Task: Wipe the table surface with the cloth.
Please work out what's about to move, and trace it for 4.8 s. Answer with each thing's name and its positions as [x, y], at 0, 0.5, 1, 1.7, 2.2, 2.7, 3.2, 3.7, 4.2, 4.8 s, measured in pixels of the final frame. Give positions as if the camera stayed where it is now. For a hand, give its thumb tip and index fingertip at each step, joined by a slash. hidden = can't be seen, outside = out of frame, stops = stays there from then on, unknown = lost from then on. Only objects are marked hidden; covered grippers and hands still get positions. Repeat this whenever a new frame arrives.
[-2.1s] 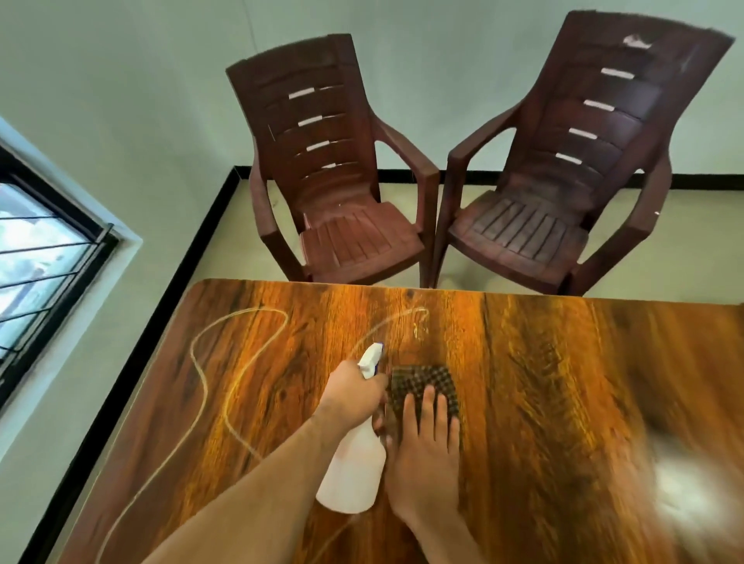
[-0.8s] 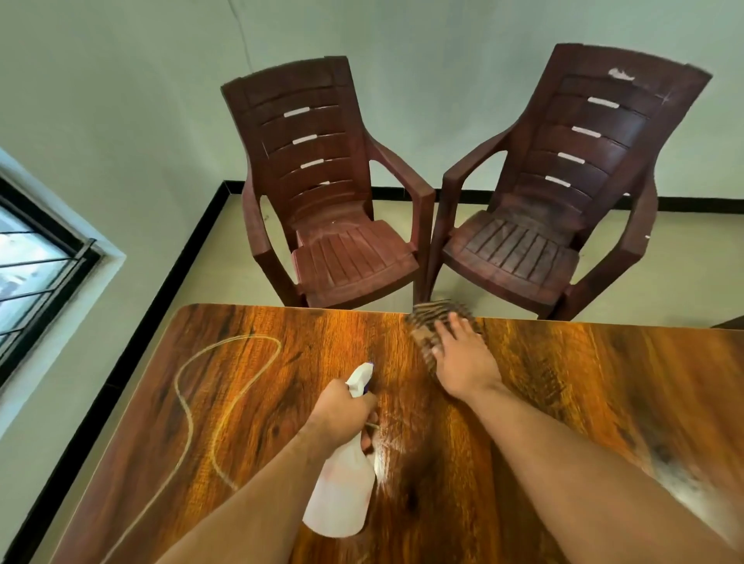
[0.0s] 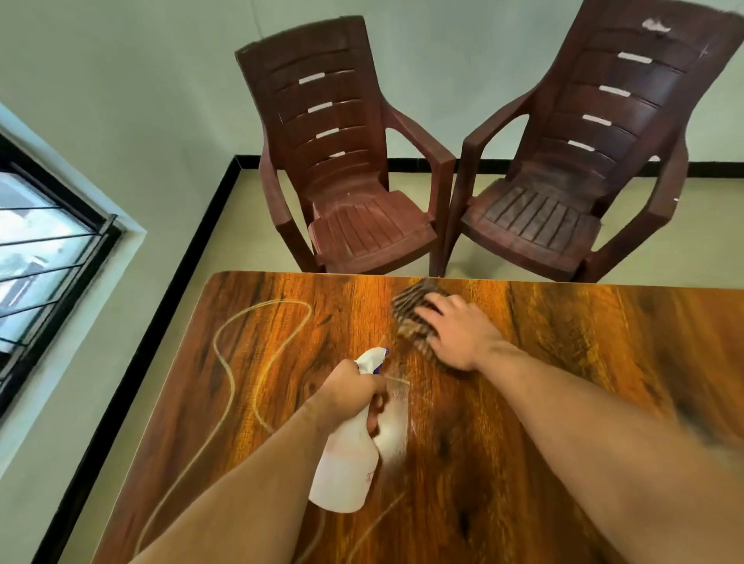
white plastic spray bottle: [349, 451] [315, 483] [305, 518] outside outside outside outside outside outside outside
brown checkered cloth: [423, 319] [375, 370] [411, 363] [419, 464] [368, 536] outside outside outside outside outside
left hand: [375, 390]/[372, 390] [347, 416]/[346, 426] [337, 452]/[336, 463] outside outside outside outside outside outside outside
right hand: [427, 324]/[428, 292] [381, 386]/[361, 352] [398, 401]/[389, 359] [411, 493]/[407, 440] outside/[348, 528] outside outside outside outside outside

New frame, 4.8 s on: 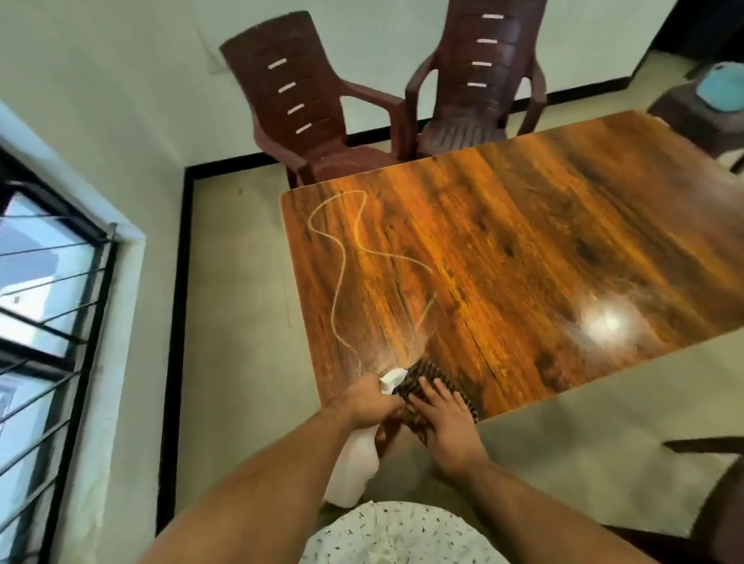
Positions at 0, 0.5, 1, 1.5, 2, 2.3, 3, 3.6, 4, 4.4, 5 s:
white plastic spray bottle: [358, 454] [343, 428] [364, 376] [330, 322] [317, 290] [321, 275] [309, 227] [289, 202] [289, 185] [283, 181] [265, 180]
brown checkered cloth: [432, 395] [456, 369] [454, 331] [430, 304] [408, 302] [422, 279] [414, 246] [387, 217] [378, 210] [360, 180] [323, 177]
left hand: [397, 404]/[390, 398] [383, 383]/[379, 389] [397, 335]/[394, 344] [373, 300]/[371, 299] [360, 275]/[354, 275] [364, 263]/[358, 265] [348, 218]/[344, 221] [326, 195]/[325, 196] [325, 180]/[320, 180] [319, 172]/[317, 175] [298, 173]/[298, 179]
right hand: [432, 425]/[414, 394] [456, 389]/[456, 355] [438, 347]/[449, 318] [416, 319]/[430, 295] [414, 307]/[431, 286] [410, 290]/[425, 269] [386, 251]/[409, 239] [360, 219]/[380, 205] [368, 211]/[389, 203] [361, 186]/[376, 174] [306, 184]/[318, 172]

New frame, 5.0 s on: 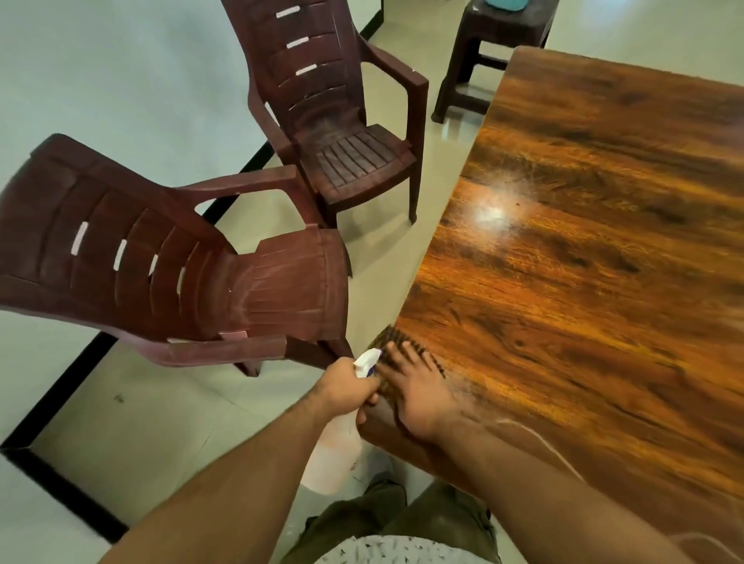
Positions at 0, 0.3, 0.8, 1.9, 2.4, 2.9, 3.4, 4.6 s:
white plastic spray bottle: [339, 440] [344, 462] [357, 504] outside outside outside outside outside
brown checkered cloth: [403, 358] [429, 368] [429, 418] [523, 384] [530, 490] [636, 537] outside [681, 543]
left hand: [371, 385]/[372, 390] [376, 411]/[377, 414] [392, 442]/[389, 437] [524, 554]/[500, 526] outside outside outside outside
right hand: [396, 389]/[384, 355] [422, 398]/[418, 355] [426, 459]/[410, 418] [511, 408]/[504, 367] [556, 526]/[516, 502] [666, 553]/[622, 524] outside/[728, 522] outside/[659, 557]

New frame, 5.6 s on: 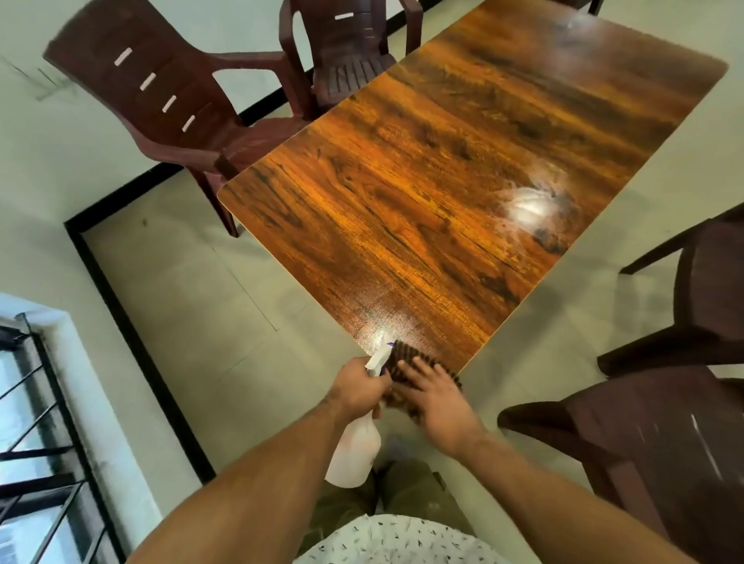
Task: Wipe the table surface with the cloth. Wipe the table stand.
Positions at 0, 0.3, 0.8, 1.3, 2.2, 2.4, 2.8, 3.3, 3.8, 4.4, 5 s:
white plastic spray bottle: [358, 435] [347, 423] [277, 355] [184, 273] [262, 270] [289, 266] [310, 264] [318, 254] [321, 258] [318, 277] [319, 281]
brown checkered cloth: [416, 373] [473, 329] [341, 300] [226, 237] [303, 254] [328, 269] [359, 273] [356, 242] [357, 232] [355, 238] [346, 252]
left hand: [385, 383]/[384, 383] [374, 374]/[373, 369] [293, 305]/[292, 305] [215, 247]/[214, 242] [278, 260]/[276, 258] [302, 256]/[301, 254] [324, 250]/[320, 252] [329, 241]/[326, 242] [331, 246]/[330, 248] [329, 263]/[327, 264] [330, 267]/[329, 268]
right hand: [414, 411]/[391, 378] [472, 354]/[469, 314] [338, 314]/[325, 284] [216, 245]/[233, 236] [301, 261]/[307, 252] [325, 265]/[331, 266] [365, 268]/[364, 264] [352, 244]/[353, 236] [352, 245]/[355, 234] [351, 250]/[355, 235] [349, 258]/[350, 246]

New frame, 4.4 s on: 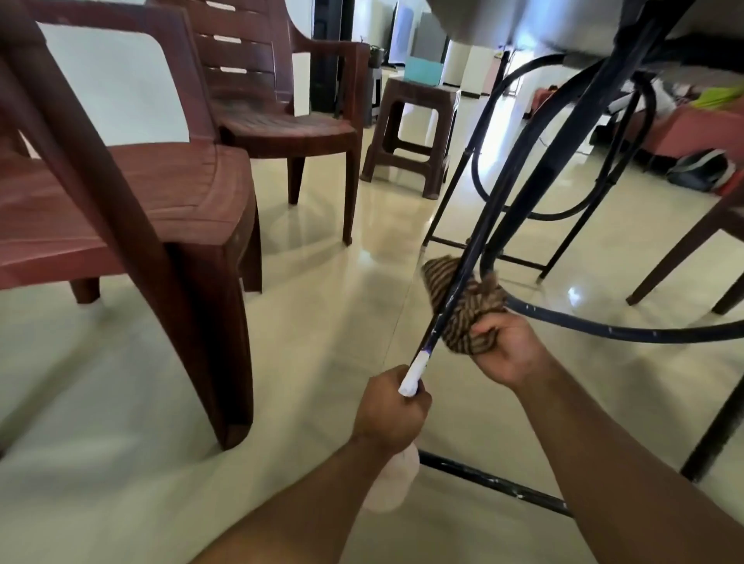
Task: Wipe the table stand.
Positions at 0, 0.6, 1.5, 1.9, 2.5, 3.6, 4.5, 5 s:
white plastic spray bottle: [395, 451] [388, 464] [350, 524] [346, 526] [338, 537] [402, 439] [377, 482] [371, 480]
brown checkered cloth: [463, 305] [429, 355] [419, 365] [408, 396] [401, 416] [449, 298] [428, 347] [422, 351]
left hand: [413, 395]/[407, 399] [409, 407]/[403, 413] [374, 457]/[380, 462] [373, 462]/[376, 465] [367, 472]/[369, 477] [423, 376]/[423, 382] [400, 423]/[401, 426] [390, 424]/[390, 426]
right hand: [468, 336]/[450, 303] [451, 364]/[430, 338] [431, 400]/[413, 370] [423, 424]/[403, 399] [421, 430]/[405, 413] [449, 322]/[438, 276] [446, 372]/[411, 333] [446, 375]/[419, 339]

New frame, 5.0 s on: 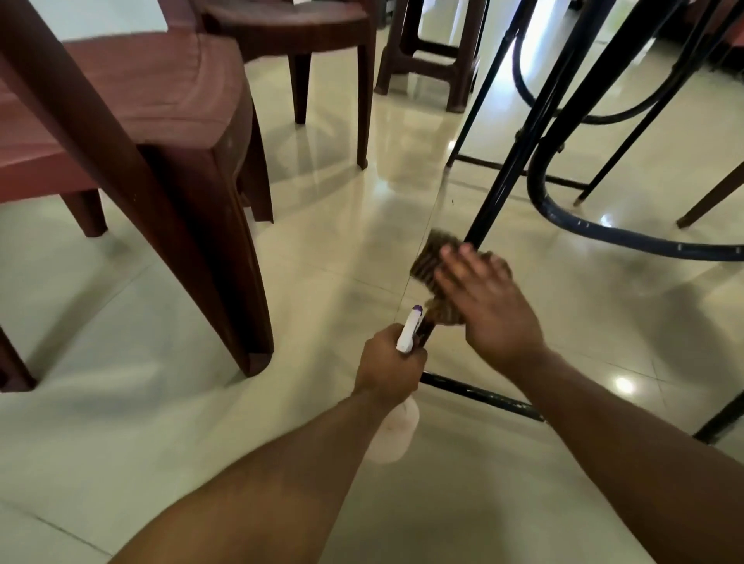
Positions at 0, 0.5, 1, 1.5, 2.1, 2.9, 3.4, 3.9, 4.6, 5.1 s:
white plastic spray bottle: [394, 407] [361, 404] [362, 407] [340, 379] [362, 413] [423, 491] [490, 518] [547, 524] [587, 536] [530, 500]
brown checkered cloth: [450, 276] [473, 268] [407, 352] [391, 402] [442, 423] [481, 407] [583, 432] [646, 464] [691, 500] [612, 450]
left hand: [414, 353]/[413, 355] [375, 350]/[375, 353] [383, 355]/[383, 356] [366, 328]/[366, 332] [392, 368]/[394, 370] [456, 438]/[455, 440] [527, 466]/[530, 469] [586, 481]/[596, 485] [631, 493]/[637, 496] [567, 453]/[568, 458]
right hand: [477, 301]/[447, 262] [448, 293]/[459, 276] [422, 374]/[415, 342] [395, 417]/[388, 388] [440, 424]/[440, 414] [481, 426]/[469, 395] [570, 444]/[569, 423] [643, 474]/[635, 440] [688, 499]/[699, 490] [624, 474]/[633, 424]

